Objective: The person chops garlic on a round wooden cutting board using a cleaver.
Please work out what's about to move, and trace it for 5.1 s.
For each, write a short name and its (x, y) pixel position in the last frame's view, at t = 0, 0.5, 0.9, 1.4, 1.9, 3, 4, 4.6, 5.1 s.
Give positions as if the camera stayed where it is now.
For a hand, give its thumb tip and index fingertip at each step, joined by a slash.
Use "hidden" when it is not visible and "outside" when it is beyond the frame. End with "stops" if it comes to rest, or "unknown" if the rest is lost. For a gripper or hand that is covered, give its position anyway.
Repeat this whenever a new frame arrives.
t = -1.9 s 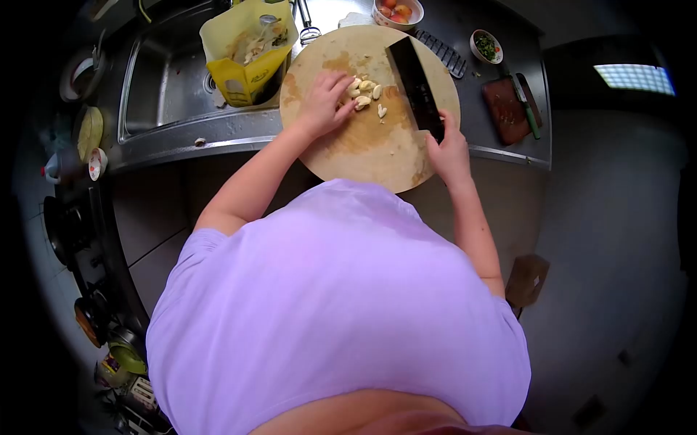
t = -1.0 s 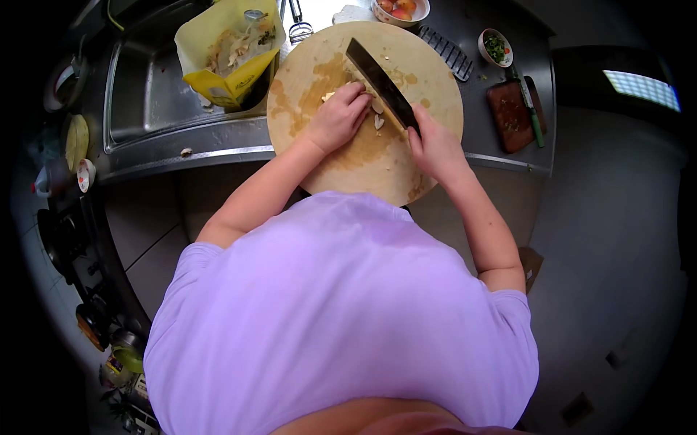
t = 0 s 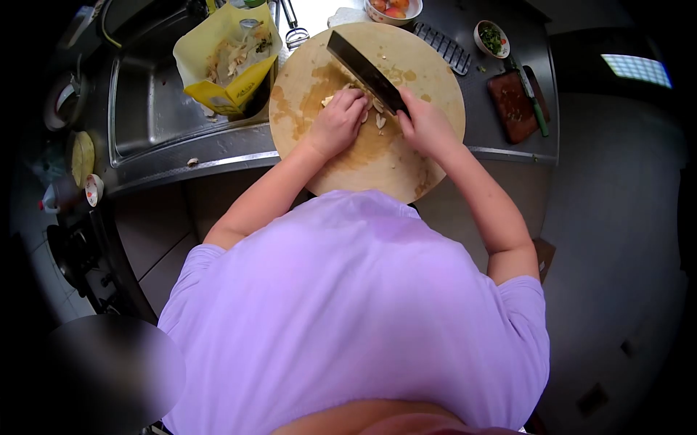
cleaver: (367, 72) (367, 71) (354, 77) (355, 74) (368, 88) (361, 77) (347, 80) (352, 83) (333, 83)
left hand: (366, 111)/(366, 102) (362, 111)/(363, 103) (363, 111)/(362, 105) (362, 113)/(359, 108) (363, 112)/(361, 105) (357, 112)/(359, 106) (356, 117)/(357, 110) (349, 123)/(348, 114) (348, 123)/(346, 116)
right hand: (402, 112)/(399, 94) (400, 113)/(397, 93) (396, 114)/(391, 99) (395, 115)/(392, 97) (409, 128)/(404, 111) (395, 120)/(393, 104) (383, 119)/(380, 102) (387, 120)/(386, 105) (375, 120)/(374, 109)

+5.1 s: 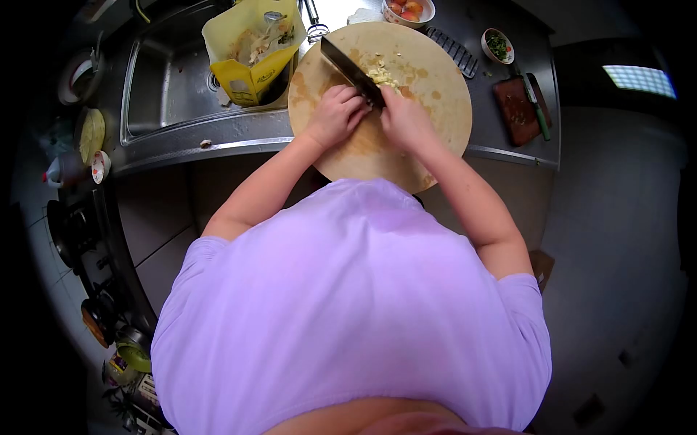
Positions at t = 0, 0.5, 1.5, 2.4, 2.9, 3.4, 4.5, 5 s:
cleaver: (353, 72) (350, 77) (382, 74) (376, 86) (364, 94) (357, 91) (351, 90) (348, 91)
pile of garlic: (379, 80) (378, 83) (377, 100) (369, 102) (380, 87) stops
left hand: (364, 112)/(362, 104) (356, 110)/(358, 103) (367, 112)/(361, 88) (360, 112)/(357, 108) (358, 114)/(357, 109) (358, 118)/(357, 108) (350, 117)/(346, 115) (348, 122)/(347, 117)
right hand: (389, 109)/(389, 99) (388, 115)/(388, 102) (408, 116)/(411, 103) (408, 130)/(411, 121) (398, 132)/(400, 125) (392, 132)/(394, 123) (386, 128)/(388, 120) (382, 127)/(384, 118)

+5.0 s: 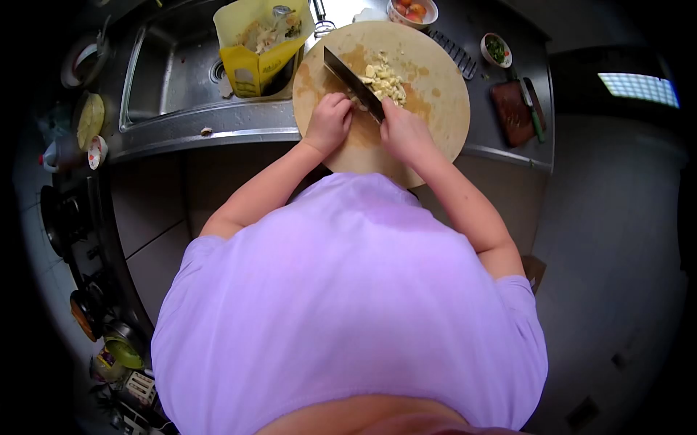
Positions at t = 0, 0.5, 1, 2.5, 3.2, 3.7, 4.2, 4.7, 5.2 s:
cleaver: (354, 83) (351, 84) (354, 86) (375, 73) (369, 85) (364, 82) (363, 81) (367, 82) (404, 67)
pile of garlic: (382, 83) (380, 86) (380, 86) (379, 85) (386, 81) (387, 81) (387, 81) (391, 81) (393, 94)
left hand: (351, 113)/(350, 109) (349, 115)/(351, 107) (344, 108)/(346, 100) (362, 104)/(363, 91) (360, 109)/(360, 103) (360, 108)/(357, 103) (359, 109)/(356, 105) (368, 126)/(366, 108) (380, 79)/(381, 63)
right hand: (386, 119)/(388, 110) (386, 123)/(388, 114) (387, 125)/(389, 115) (405, 118)/(407, 110) (401, 125)/(404, 118) (395, 125)/(399, 118) (393, 125)/(396, 116) (397, 125)/(400, 118) (422, 108)/(427, 102)

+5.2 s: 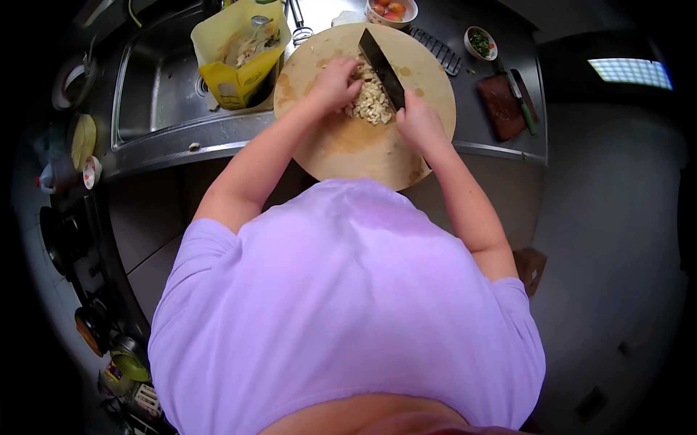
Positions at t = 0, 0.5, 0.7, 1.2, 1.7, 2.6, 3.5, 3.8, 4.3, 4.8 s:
cleaver: (382, 69) (373, 70) (373, 68) (361, 78) (369, 72) (400, 64) (394, 59) (375, 72) (379, 97) (373, 86)
left hand: (360, 82)/(360, 67) (362, 87)/(363, 84) (361, 87)/(360, 83) (330, 87)/(334, 78) (332, 86)/(335, 75) (347, 91)/(352, 78) (328, 87)/(332, 67) (333, 99)/(348, 77) (348, 94)/(336, 85) (338, 75)/(330, 66)
right hand: (403, 109)/(409, 102) (400, 111)/(404, 102) (397, 110)/(400, 101) (389, 118)/(393, 111) (393, 118)/(398, 112) (419, 102)/(423, 97) (418, 100)/(419, 95) (405, 111)/(410, 105) (406, 116)/(412, 108) (399, 109)/(399, 98)

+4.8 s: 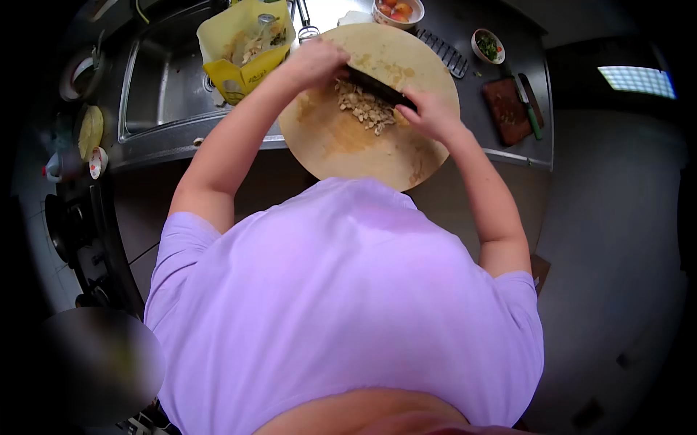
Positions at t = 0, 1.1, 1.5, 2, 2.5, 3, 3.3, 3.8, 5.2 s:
cleaver: (376, 87) (365, 82) (365, 79) (351, 90) (353, 89) (340, 84) (342, 85) (345, 86) (379, 88)
left hand: (341, 75)/(333, 66) (339, 90)/(338, 69) (338, 98)/(345, 81) (335, 107)/(337, 92) (323, 88)/(322, 72) (335, 102)/(336, 96) (331, 113)/(332, 97) (337, 117)/(335, 105) (350, 77)/(351, 67)
right hand: (401, 111)/(402, 99) (390, 125)/(394, 113) (389, 125)/(394, 109) (380, 134)/(385, 125) (378, 132)/(384, 124) (368, 128)/(375, 121) (371, 130)/(376, 123) (369, 132)/(376, 124) (403, 115)/(404, 102)

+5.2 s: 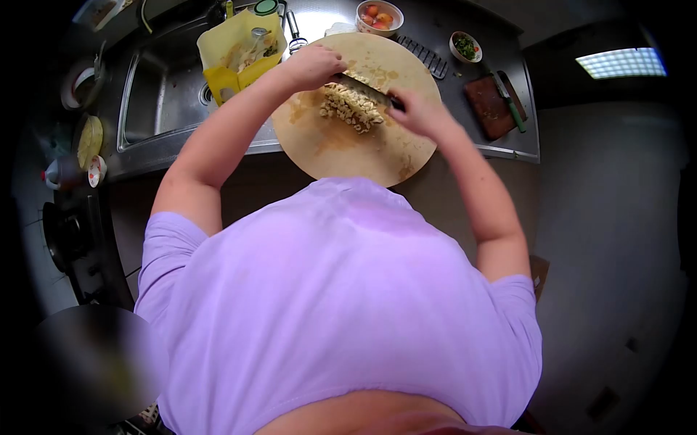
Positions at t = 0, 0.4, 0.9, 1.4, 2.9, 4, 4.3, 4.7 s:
cleaver: (365, 87) (368, 76) (368, 81) (365, 100) (361, 97) (395, 102) (378, 92) (365, 94)
left hand: (337, 79)/(338, 70) (338, 80)/(330, 77) (337, 88)/(329, 83) (335, 106)/(327, 103) (327, 92)/(325, 74) (353, 85)/(355, 66) (357, 94)/(361, 81) (352, 107)/(355, 94)
right hand: (388, 109)/(388, 98) (403, 79)/(407, 74) (403, 85)/(405, 79) (400, 105)/(405, 99) (405, 111)/(410, 103) (396, 158)/(410, 146) (386, 145)/(398, 128) (381, 145)/(389, 126)

